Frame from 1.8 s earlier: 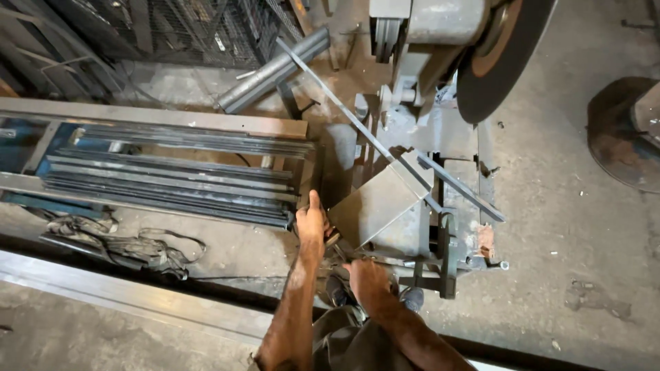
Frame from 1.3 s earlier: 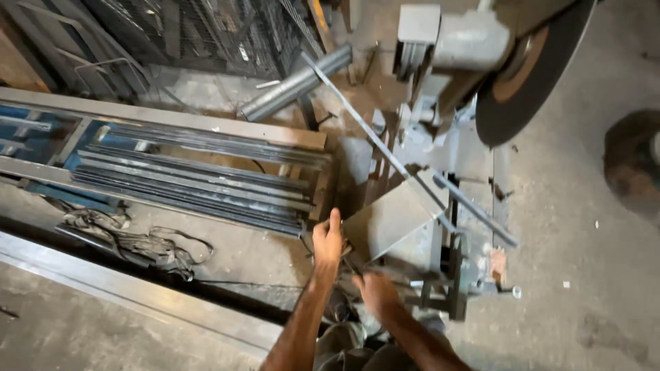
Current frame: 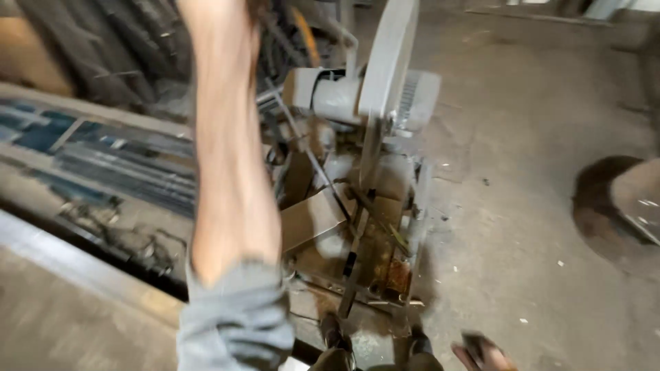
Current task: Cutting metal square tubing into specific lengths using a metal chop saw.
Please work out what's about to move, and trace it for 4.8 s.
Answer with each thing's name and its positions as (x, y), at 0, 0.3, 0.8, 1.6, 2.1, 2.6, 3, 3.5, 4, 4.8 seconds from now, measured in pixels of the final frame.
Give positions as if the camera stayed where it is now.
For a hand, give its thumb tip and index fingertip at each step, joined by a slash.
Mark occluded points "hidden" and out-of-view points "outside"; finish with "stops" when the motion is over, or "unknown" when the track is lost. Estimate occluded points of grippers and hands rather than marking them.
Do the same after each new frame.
chop saw head with grey blade guard and lever: (379, 77) (349, 116) (338, 142) (329, 146) (340, 149) (339, 159) (336, 150) (329, 155) (334, 148) (332, 140)
short dark metal tubing: (379, 220) (375, 223) (390, 230) (459, 290) (467, 255) (449, 248) (454, 251) (455, 251) (452, 258) (467, 240)
left hand: outside/(232, 22) (98, 139)/(178, 165) (122, 234)/(154, 218) (127, 241)/(132, 214) (158, 292)/(175, 274) (222, 275)/(217, 246) (207, 242)/(189, 262) (207, 247)/(194, 279) (221, 240)/(202, 266) (212, 211)/(203, 253)

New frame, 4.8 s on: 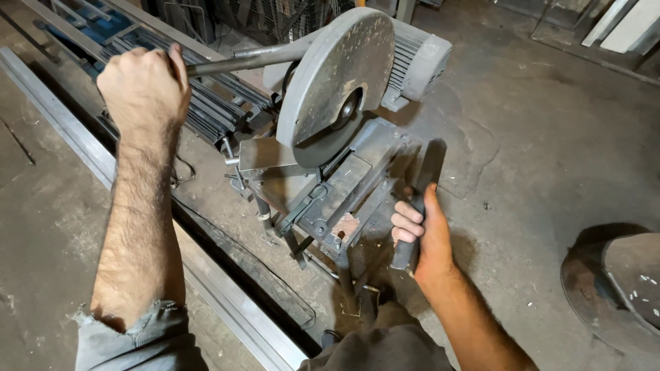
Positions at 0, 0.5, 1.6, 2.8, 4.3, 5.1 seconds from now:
chop saw head with grey blade guard and lever: (335, 82) (337, 82) (334, 77) (334, 101) (336, 91) (334, 91)
short dark metal tubing: (419, 206) (411, 211) (400, 227) (386, 232) (355, 184) (353, 184)
left hand: (175, 46)/(160, 84) (171, 39)/(157, 69) (163, 21)/(155, 39) (190, 112)/(171, 146) (208, 96)/(179, 127) (208, 94)/(179, 128)
right hand: (433, 184)/(410, 193) (412, 204)/(399, 206) (403, 247)/(388, 226) (399, 254)/(397, 246) (361, 198)/(374, 199) (360, 199)/(374, 199)

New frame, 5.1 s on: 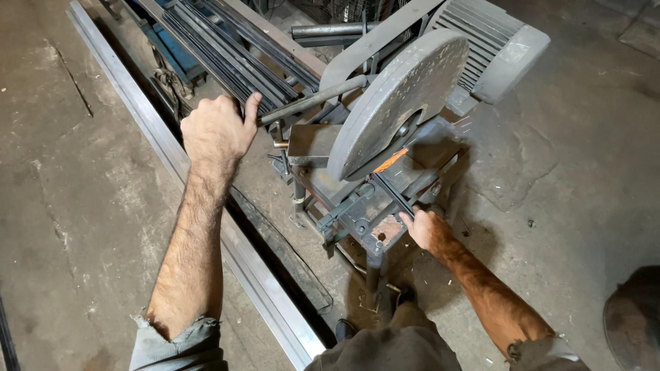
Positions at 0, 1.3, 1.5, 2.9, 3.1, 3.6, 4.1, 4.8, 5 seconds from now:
left hand: (261, 96)/(227, 128) (264, 97)/(231, 132) (265, 96)/(231, 130) (264, 96)/(234, 132) (265, 96)/(234, 132) (266, 97)/(235, 131) (266, 98)/(237, 137) stops

